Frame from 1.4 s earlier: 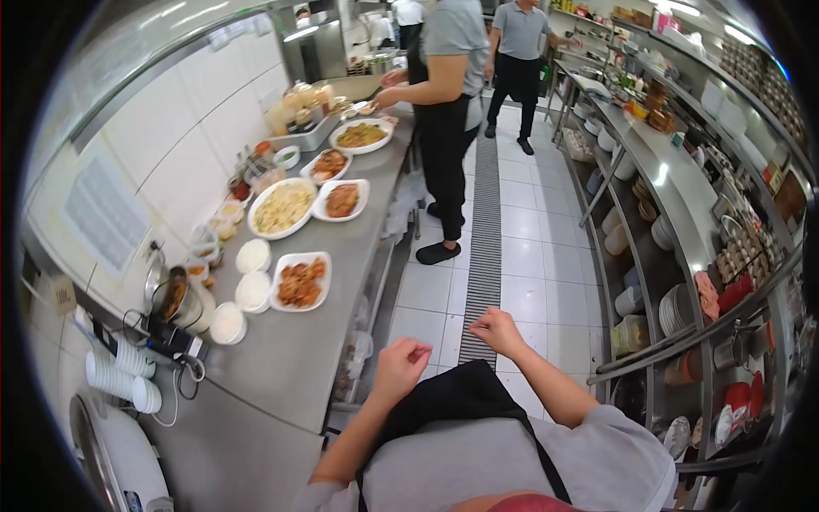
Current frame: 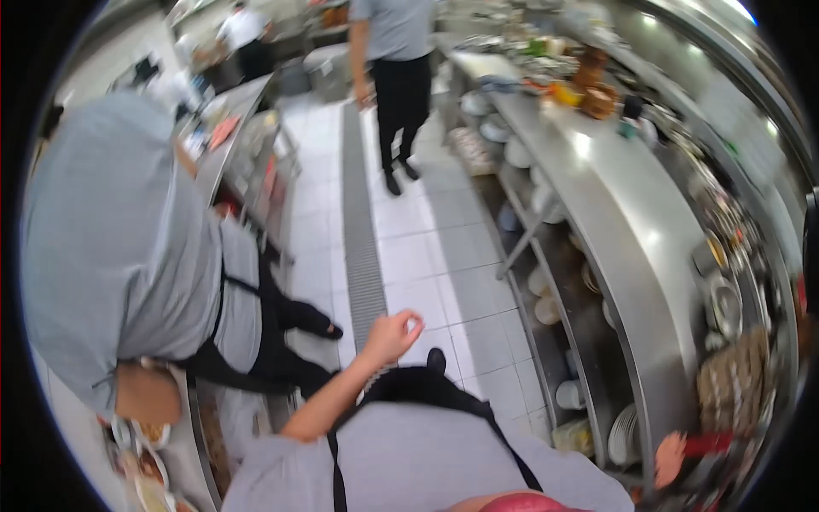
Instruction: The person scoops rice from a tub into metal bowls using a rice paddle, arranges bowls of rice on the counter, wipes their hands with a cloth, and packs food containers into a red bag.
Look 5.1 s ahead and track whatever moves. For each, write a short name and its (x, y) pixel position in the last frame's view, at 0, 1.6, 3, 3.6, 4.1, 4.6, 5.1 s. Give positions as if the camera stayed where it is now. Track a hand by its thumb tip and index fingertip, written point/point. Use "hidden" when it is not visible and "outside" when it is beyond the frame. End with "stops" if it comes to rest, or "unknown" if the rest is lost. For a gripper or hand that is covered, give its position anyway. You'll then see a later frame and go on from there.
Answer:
pink cleaning cloth: (223, 131) (248, 76) (249, 113) (204, 204) (152, 232) (161, 227) (168, 231)
left hand: (422, 323)/(417, 319) (256, 98)/(259, 101) (250, 107)/(250, 113) (234, 150)/(222, 141) (228, 156)/(214, 155) (232, 150)/(217, 150) (228, 159)/(213, 151)
right hand: (501, 445)/(502, 450) (250, 108)/(245, 113) (251, 115)/(247, 118) (280, 189)/(284, 195) (262, 200)/(259, 206) (285, 178)/(287, 171) (274, 197)/(274, 199)

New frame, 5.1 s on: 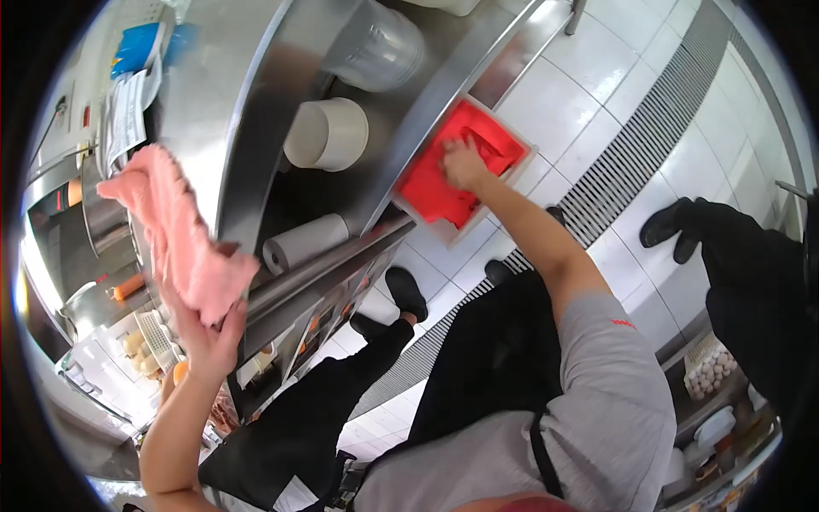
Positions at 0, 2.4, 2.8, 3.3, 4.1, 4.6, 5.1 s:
pink cleaning cloth: (179, 237) (121, 294) hidden hidden hidden hidden hidden
red tote bag: (468, 159) (164, 478) hidden hidden hidden hidden hidden
left hand: (232, 302)/(168, 256) outside unknown
right hand: (443, 167)/(445, 162) (146, 265)/(136, 221) unknown

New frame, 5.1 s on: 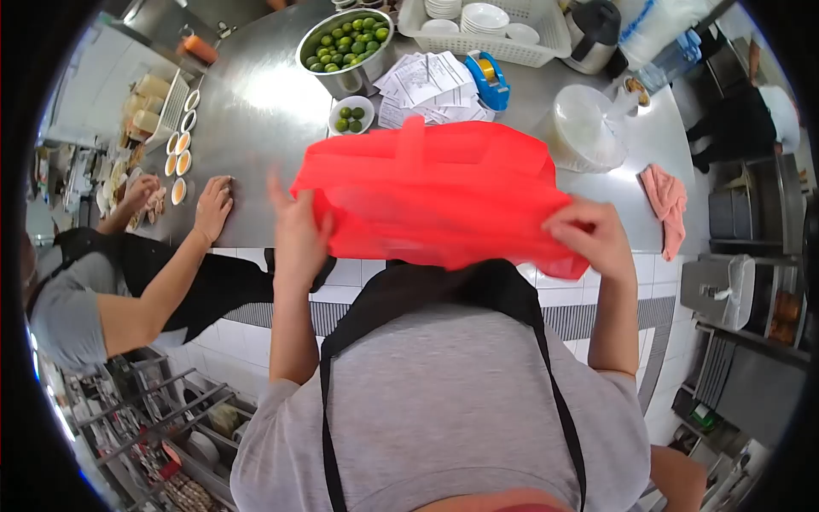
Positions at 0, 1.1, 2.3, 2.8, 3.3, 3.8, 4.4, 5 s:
red tote bag: (435, 195) (499, 232) (552, 136) (522, 206) (522, 174) (505, 149) (502, 156) (502, 156)
round food container in clear plastic bag: (589, 128) (503, 172) (599, 159) (581, 201) (517, 154) (563, 123) stops
left hand: (318, 211)/(326, 187) (447, 137)/(462, 147) (477, 166)/(506, 154) (442, 202)/(487, 158) (443, 184)/(472, 130) (409, 58)/(428, 30) (340, 222)/(340, 204) (334, 218)/(336, 205)
right hand: (564, 227)/(557, 230) (518, 157)/(539, 165) (648, 133)/(652, 146) (599, 170)/(619, 182) (546, 132)/(558, 121) (683, 123)/(685, 114) (456, 300)/(460, 292) (430, 206)/(439, 190)

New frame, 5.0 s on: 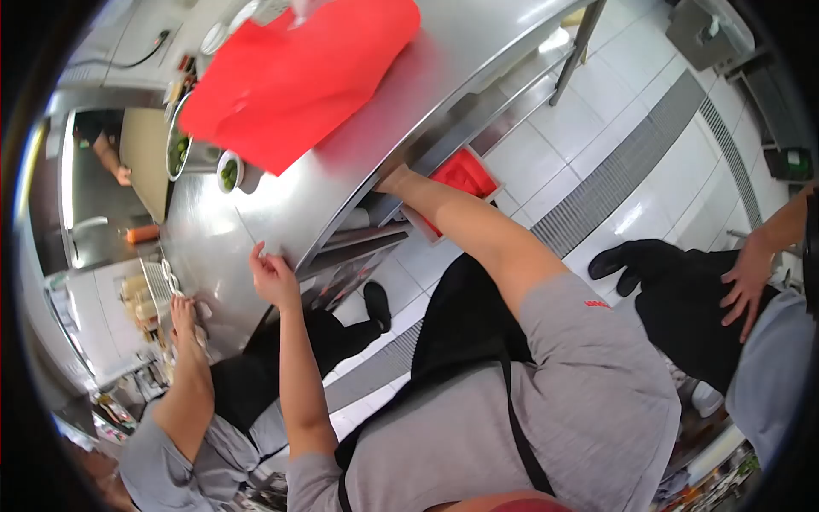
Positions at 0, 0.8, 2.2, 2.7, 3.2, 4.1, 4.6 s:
red tote bag: (301, 77) (301, 77) (301, 77) (301, 77) (301, 77) (301, 77) (264, 83)
clear packet of napkins and utensils: hidden hidden hidden hidden (395, 270) hidden (199, 7)
left hand: (270, 251)/(263, 240) (259, 256)/(258, 248) (269, 253)/(270, 247) (265, 255)/(264, 249) (293, 267)/(274, 251) (201, 139)/(150, 126) (157, 131)/(175, 114)
right hand: (358, 170)/(353, 150) (379, 197)/(373, 186) (351, 171)/(341, 154) (357, 160)/(347, 146) (405, 260)/(390, 244) unknown

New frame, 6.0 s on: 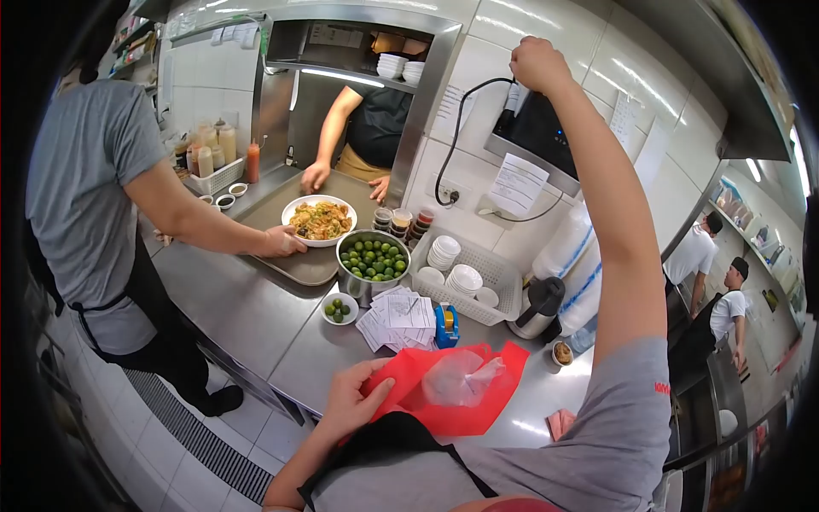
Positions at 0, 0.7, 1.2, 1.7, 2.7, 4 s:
red tote bag: (442, 390) (434, 383) (441, 386) (447, 391) (445, 373) (393, 377)
left hand: (389, 380)/(391, 362) (379, 377)/(378, 354) (392, 376)/(392, 348) (412, 365)/(424, 345) (387, 339)/(392, 306) (365, 373)/(366, 370)
right hand: (521, 62)/(516, 57) (518, 78)/(522, 77) (553, 265)/(557, 257) (510, 379)/(515, 354) (520, 355)/(519, 339) (407, 408)/(404, 399)

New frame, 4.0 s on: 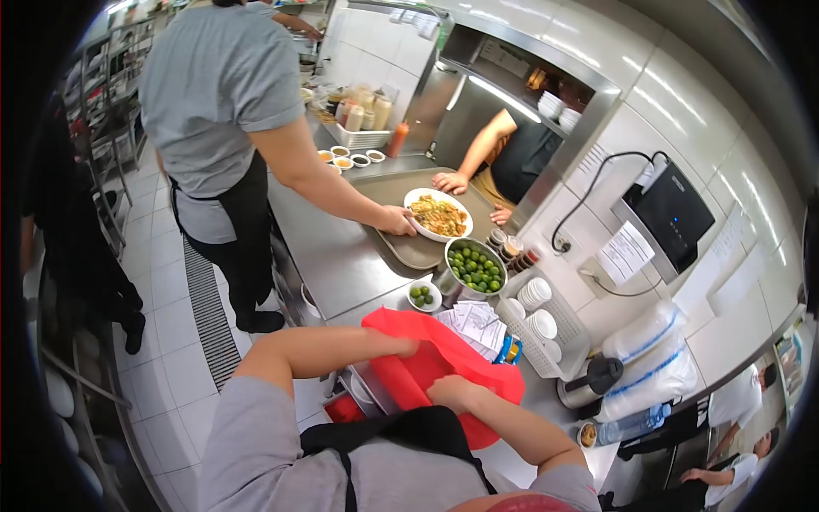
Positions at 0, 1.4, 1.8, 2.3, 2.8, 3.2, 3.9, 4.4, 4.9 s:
red tote bag: (442, 374) (428, 363) (431, 356) (447, 357) (452, 377) (458, 375) (472, 407) (461, 398) (453, 391)
left hand: (419, 359)/(420, 357) (363, 285)/(369, 279) (377, 317)/(382, 305) (404, 320)/(412, 299) (390, 307)/(389, 264) (430, 347)/(429, 332) (430, 363)/(424, 351) (435, 341)/(441, 335) (405, 320)/(413, 308)
right hand: (437, 406)/(438, 398) (404, 342)/(407, 323) (411, 333)/(411, 316) (413, 326)/(414, 311) (491, 388)/(514, 360) (485, 370)/(501, 345) (506, 436)/(538, 410) (530, 411)/(534, 407) (512, 421)/(520, 411)

